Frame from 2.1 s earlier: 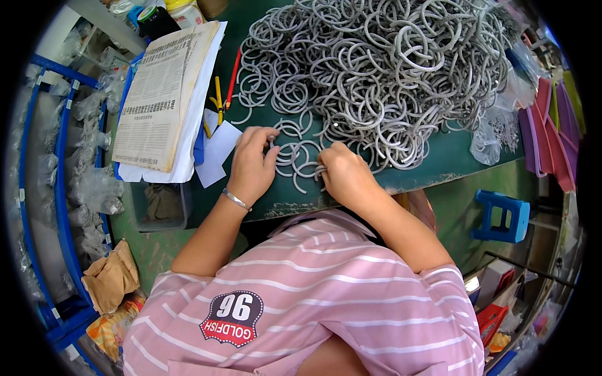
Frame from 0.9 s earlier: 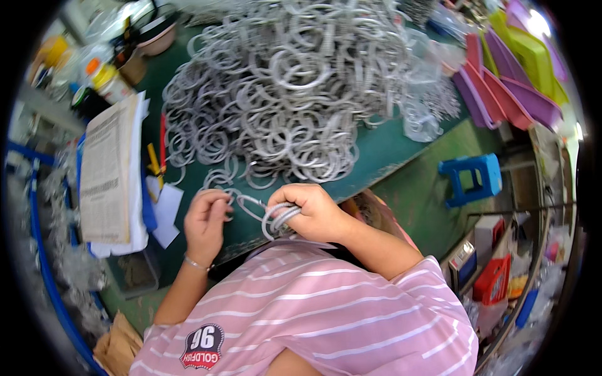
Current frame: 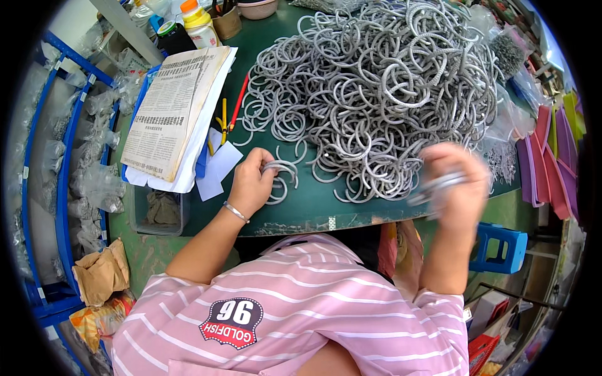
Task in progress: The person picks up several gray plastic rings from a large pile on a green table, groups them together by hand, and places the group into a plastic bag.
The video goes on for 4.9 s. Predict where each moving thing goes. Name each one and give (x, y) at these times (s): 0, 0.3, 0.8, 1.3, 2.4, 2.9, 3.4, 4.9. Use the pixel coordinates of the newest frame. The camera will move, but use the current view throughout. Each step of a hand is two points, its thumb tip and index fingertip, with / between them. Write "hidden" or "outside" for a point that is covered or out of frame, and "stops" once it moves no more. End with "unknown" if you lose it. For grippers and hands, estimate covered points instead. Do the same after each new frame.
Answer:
bunch of gray plastic rings: (438, 187) (293, 189) (302, 162) (298, 144) (324, 119) (291, 115) (327, 110) (303, 166)
bunch of gray plastic rings: (280, 175) (259, 170) (282, 191) (277, 202) (300, 179) (270, 186) (281, 146) (272, 194)
left hand: (272, 165)/(268, 162) (257, 164)/(259, 160) (269, 184)/(268, 174) (274, 187)/(268, 184) (297, 175)/(290, 169) (264, 187)/(271, 179) (265, 132)/(265, 113) (259, 185)/(261, 172)
right hand: (435, 169)/(430, 153) (305, 189)/(300, 176) (304, 177)/(306, 173) (297, 132)/(293, 123) (325, 120)/(325, 120) (305, 103)/(299, 90) (330, 110)/(315, 86) (317, 159)/(300, 136)

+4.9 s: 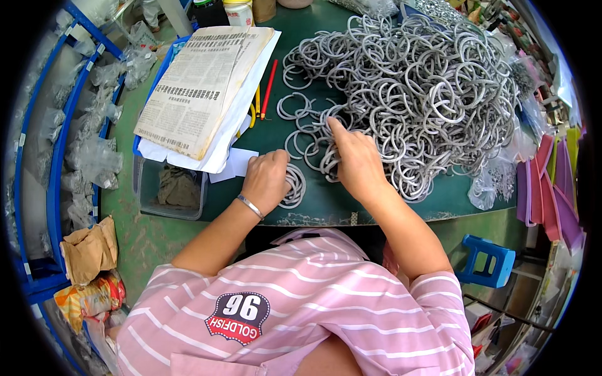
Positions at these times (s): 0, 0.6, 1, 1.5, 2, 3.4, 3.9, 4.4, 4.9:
bunch of gray plastic rings: (331, 160) (319, 189) (332, 193) (326, 151) (313, 145) (361, 148) (318, 190) (332, 189) (315, 170)
bunch of gray plastic rings: (293, 185) (298, 166) (292, 187) (296, 170) (284, 141) (302, 189) (286, 186) (294, 185) (291, 188)
left hand: (279, 175)/(284, 162) (283, 152)/(290, 141) (278, 177)/(289, 168) (297, 160)/(294, 156) (283, 135)/(281, 123) (297, 179)/(300, 171) (284, 182)/(285, 169) (281, 175)/(284, 165) (285, 173)/(284, 161)
right hand: (345, 155)/(333, 131) (332, 183)/(329, 175) (345, 191)/(342, 183) (341, 150)/(332, 139) (327, 135)/(318, 127) (370, 138)/(364, 125) (332, 182)/(329, 172) (347, 183)/(339, 173) (329, 159)/(325, 147)

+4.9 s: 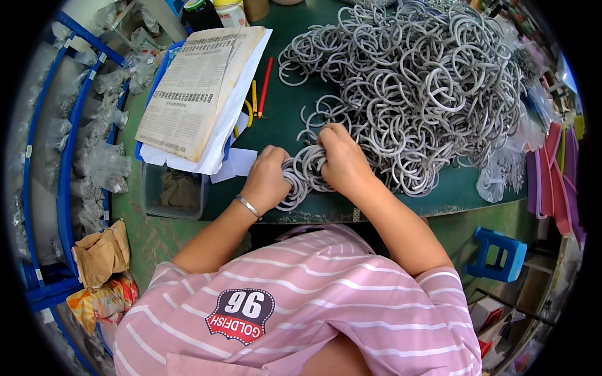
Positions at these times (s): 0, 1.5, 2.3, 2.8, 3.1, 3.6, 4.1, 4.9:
bunch of gray plastic rings: (315, 166) (321, 97) (339, 91) (348, 101) (348, 95) (364, 140) (319, 133) (436, 263)
bunch of gray plastic rings: (293, 185) (298, 141) (289, 154) (289, 163) (296, 161) (293, 146) (291, 131) hidden
left hand: (286, 170)/(285, 159) (295, 139)/(294, 121) (286, 153)/(287, 130) (278, 165)/(290, 138) (285, 164)/(296, 138) (294, 140)/(294, 119) (291, 126)/(287, 111) (336, 234)/(348, 229)
right hand: (329, 154)/(325, 142) (335, 92)/(331, 82) (354, 78)/(348, 64) (358, 82)/(356, 72) (365, 69)/(362, 63) (335, 111)/(340, 111) (302, 137)/(314, 97) (438, 264)/(440, 241)

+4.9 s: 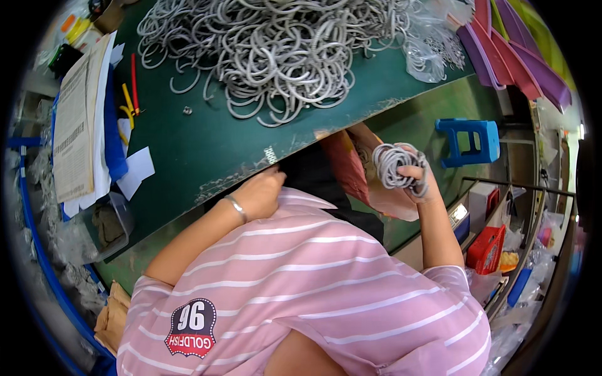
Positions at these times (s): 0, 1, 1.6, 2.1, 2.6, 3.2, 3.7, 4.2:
bunch of gray plastic rings: hidden (199, 120) (196, 113) outside (240, 17) (233, 13) (251, 89) (225, 142)
bunch of gray plastic rings: hidden hidden (299, 112) (301, 112) (305, 111) (327, 5) (277, 36) (305, 96)
left hand: (271, 187)/(283, 174) (190, 112)/(188, 106) (212, 76)/(203, 71) outside outside outside (278, 61)/(253, 70) (232, 112)/(246, 115)
right hand: (401, 170)/(393, 144) (312, 137)/(308, 123) (303, 126)/(299, 120) (308, 125)/(305, 113) (326, 122)/(322, 118) outside (290, 35)/(287, 26) (305, 86)/(309, 81)

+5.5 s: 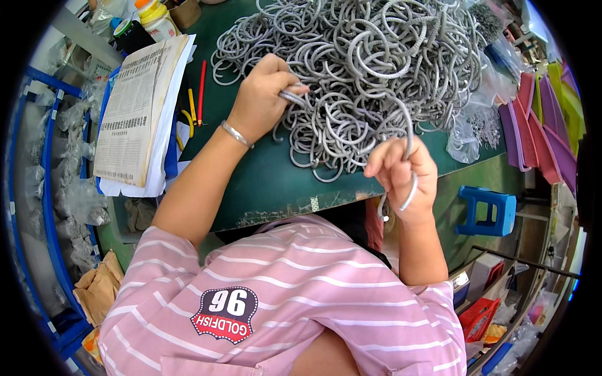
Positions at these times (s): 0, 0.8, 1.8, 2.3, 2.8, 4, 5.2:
bunch of gray plastic rings: (294, 97) (283, 97) (271, 114) (278, 106) (265, 137) (268, 119) (290, 197)
bunch of gray plastic rings: (402, 160) (341, 133) (354, 195) (309, 165) (306, 155) (290, 154) (332, 211)
left hand: (301, 88)/(295, 80) (283, 77)/(288, 82) (268, 110)/(269, 103) (281, 103)/(276, 92) (274, 135)/(269, 129) (269, 113)/(273, 111) (294, 187)/(299, 161)
right hand: (395, 171)/(388, 167) (348, 133)/(359, 133) (364, 197)/(361, 191) (302, 187)/(304, 179) (318, 181)/(321, 173) (310, 171)/(310, 166) (336, 199)/(324, 190)

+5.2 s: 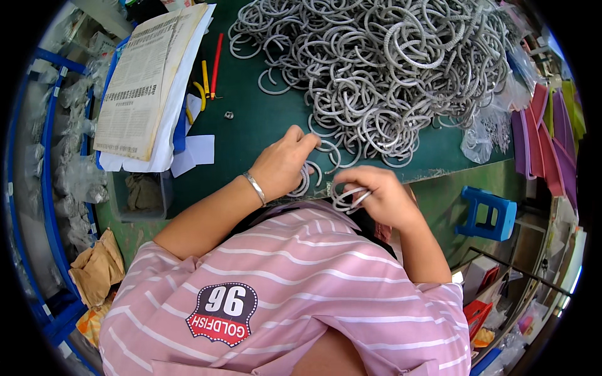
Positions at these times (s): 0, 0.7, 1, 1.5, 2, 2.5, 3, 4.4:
bunch of gray plastic rings: (304, 179) (316, 173) (316, 176) (318, 129) (321, 136) (323, 139) (326, 170) hidden
bunch of gray plastic rings: (349, 196) (348, 180) (342, 164) (350, 157) (361, 160) (363, 158) (358, 172) (402, 202)
left hand: (309, 170)/(317, 142) (309, 156)/(323, 149) (320, 155)/(324, 148) (311, 117)/(319, 114) (328, 127)/(333, 120) (331, 128)/(334, 127) (336, 172)/(332, 161) (383, 189)/(380, 161)
right hand: (353, 185)/(342, 174) (359, 174)/(357, 165) (360, 165)/(358, 152) (368, 155)/(366, 138) (374, 164)/(371, 149) (373, 163)/(370, 149) (370, 172)/(366, 157) (400, 198)/(410, 176)

